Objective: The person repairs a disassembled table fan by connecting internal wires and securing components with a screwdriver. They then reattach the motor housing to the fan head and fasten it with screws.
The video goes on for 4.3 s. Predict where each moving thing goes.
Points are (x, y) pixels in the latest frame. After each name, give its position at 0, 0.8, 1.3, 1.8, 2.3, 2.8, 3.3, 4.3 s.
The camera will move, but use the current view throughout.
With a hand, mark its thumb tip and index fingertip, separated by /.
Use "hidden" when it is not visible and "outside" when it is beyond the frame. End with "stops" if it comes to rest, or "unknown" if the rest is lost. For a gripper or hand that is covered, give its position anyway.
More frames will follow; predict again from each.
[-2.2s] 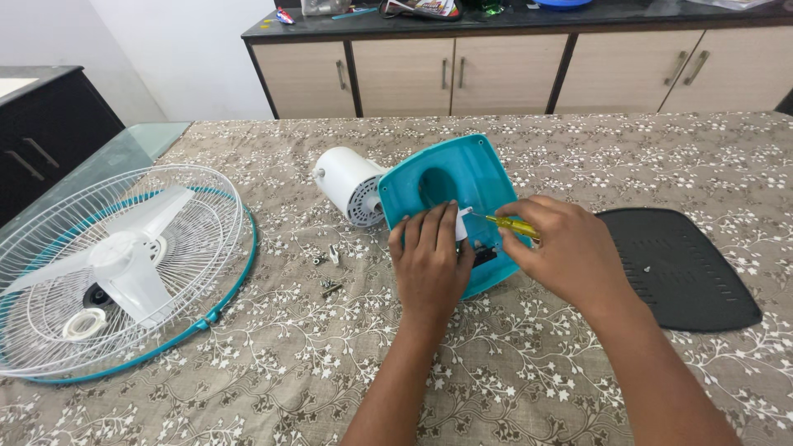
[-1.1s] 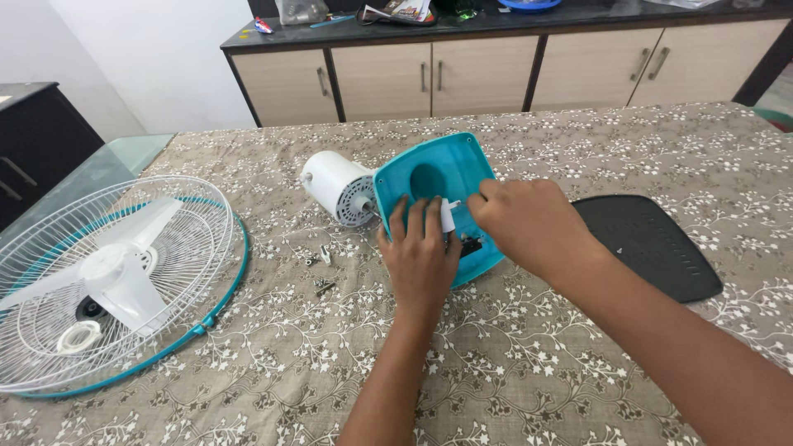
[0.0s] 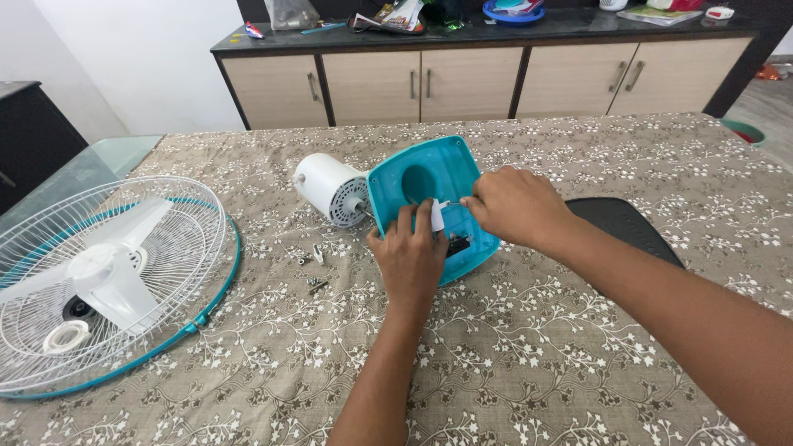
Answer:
yellow-handled screwdriver: (462, 202) (464, 206) (463, 208) (468, 208) (475, 208) (469, 208) (464, 230) (546, 272)
left hand: (439, 230)/(428, 201) (441, 229)/(428, 203) (441, 230)/(427, 203) (439, 227)/(427, 201) (438, 228)/(427, 202) (439, 229)/(427, 203) (442, 231)/(422, 200) (424, 231)/(372, 208)
right hand: (466, 203)/(491, 211) (493, 213)/(493, 209) (483, 215)/(487, 209) (469, 217)/(485, 219) (471, 212)/(479, 220) (468, 208)/(478, 223) (468, 236)/(461, 251) (606, 253)/(608, 240)

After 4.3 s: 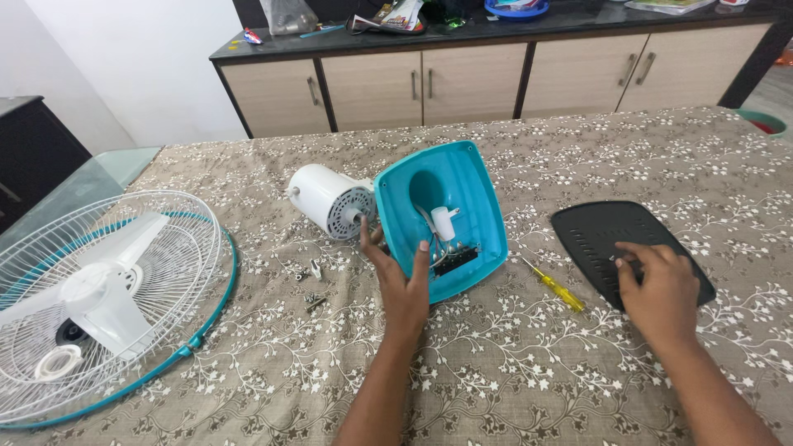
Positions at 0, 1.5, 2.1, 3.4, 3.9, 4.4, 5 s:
left hand: (421, 245)/(367, 221) (398, 248)/(384, 223) (422, 269)/(395, 226) (443, 282)/(413, 229) (434, 274)/(404, 239) (432, 273)/(399, 238) (427, 282)/(403, 239)
right hand: (618, 262)/(620, 248) (598, 255)/(601, 251) (587, 262)/(588, 254) (480, 258)/(490, 247) (475, 257)/(482, 254) (463, 271)/(458, 237) (449, 275)/(441, 252)

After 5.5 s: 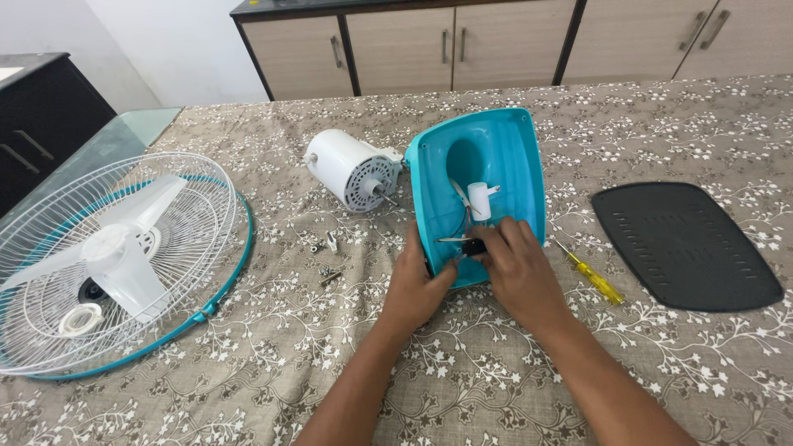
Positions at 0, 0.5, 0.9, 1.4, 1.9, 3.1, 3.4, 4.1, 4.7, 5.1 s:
right hand: (481, 258)/(477, 231) (484, 253)/(477, 228) (488, 252)/(476, 229) (505, 246)/(514, 221) (513, 244)/(518, 235) (489, 260)/(477, 234) (476, 262)/(469, 231) (510, 255)/(497, 231) (488, 250)/(486, 238) (471, 263)/(468, 249)

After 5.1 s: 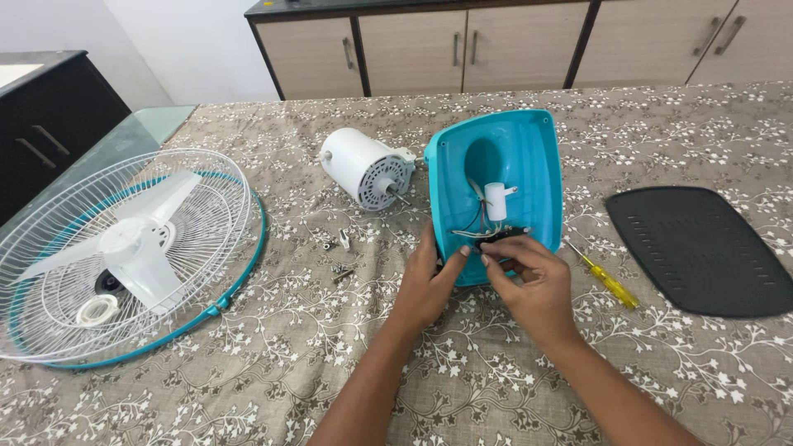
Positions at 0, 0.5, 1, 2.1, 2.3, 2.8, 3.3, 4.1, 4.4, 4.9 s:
yellow-handled screwdriver: (601, 274) (601, 274) (601, 274) (601, 274) (601, 274) (601, 274) (601, 274) (579, 261) (530, 275) (535, 284)
left hand: (465, 247)/(445, 215) (465, 247)/(448, 219) (463, 248)/(447, 221) (462, 252)/(443, 221) (461, 252)/(443, 220) (462, 252)/(438, 218) (465, 255)/(444, 217) (473, 262)/(436, 218) (468, 266)/(445, 221) (465, 258)/(446, 219)
right hand: (486, 262)/(483, 248) (482, 262)/(480, 252) (480, 260)/(481, 248) (479, 259)/(482, 248) (480, 260)/(481, 248) (480, 259)/(484, 249) (562, 254)/(578, 229) (601, 279)/(588, 258) (526, 282)/(530, 265) (528, 289)/(528, 273)

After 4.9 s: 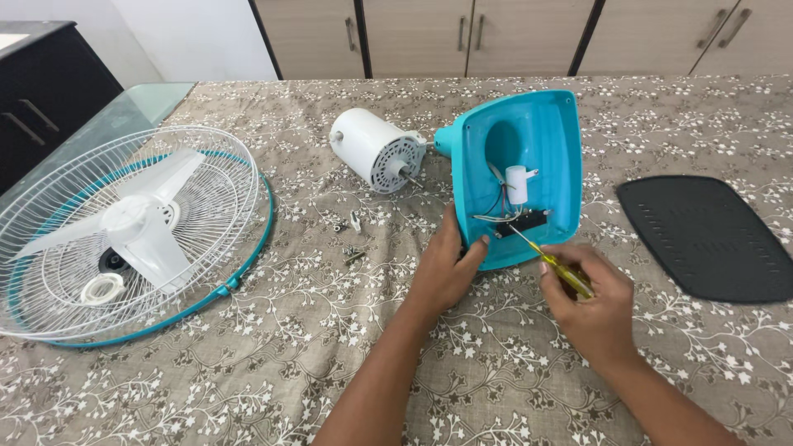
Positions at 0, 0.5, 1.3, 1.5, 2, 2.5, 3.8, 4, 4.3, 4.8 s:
yellow-handled screwdriver: (553, 263) (538, 267) (529, 260) (523, 261) (526, 262) (530, 258) (533, 252) (531, 256) (534, 251) (536, 245)
left hand: (483, 238)/(463, 199) (483, 236)/(462, 198) (486, 232)/(446, 198) (481, 234)/(452, 201) stops
right hand: (545, 268)/(546, 252) (529, 271)/(530, 251) (526, 270)/(541, 253) (520, 272)/(536, 261) (523, 270)/(541, 263) (529, 268)/(544, 258) (535, 269)/(554, 259) (526, 270)/(554, 268) (542, 265)/(556, 254) (539, 267)/(559, 252)

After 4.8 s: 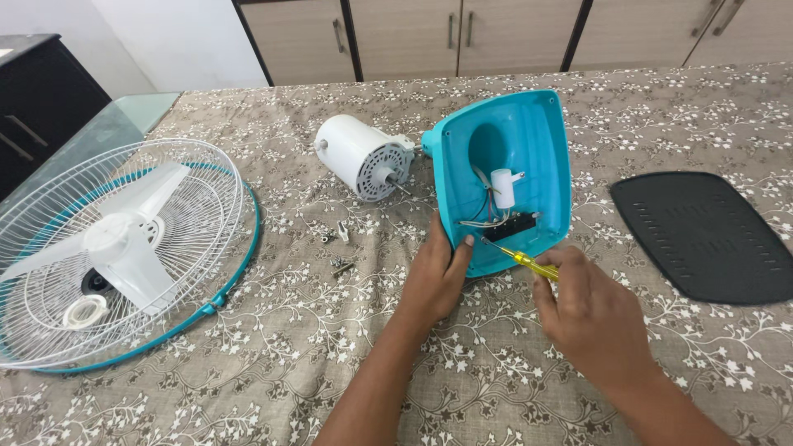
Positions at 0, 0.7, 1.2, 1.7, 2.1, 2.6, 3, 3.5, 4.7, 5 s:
yellow-handled screwdriver: (525, 260) (521, 265) (518, 263) (513, 265) (514, 261) (506, 259) (513, 267) (520, 269) (555, 234) (557, 229)
left hand: (468, 238)/(444, 207) (465, 237)/(441, 205) (464, 238)/(438, 205) (462, 251)/(437, 210) (470, 238)/(453, 214) (478, 240)/(454, 208) (478, 240)/(455, 213) (476, 239)/(458, 205) (487, 251)/(453, 204) (488, 252)/(456, 206)
right hand: (532, 279)/(553, 263) (521, 282)/(540, 269) (523, 279)/(533, 260) (509, 280)/(517, 268) (525, 279)/(525, 250) (530, 283)/(517, 248) (507, 273)/(513, 262) (515, 271)/(511, 267) (539, 245)/(543, 230) (541, 240)/(547, 224)

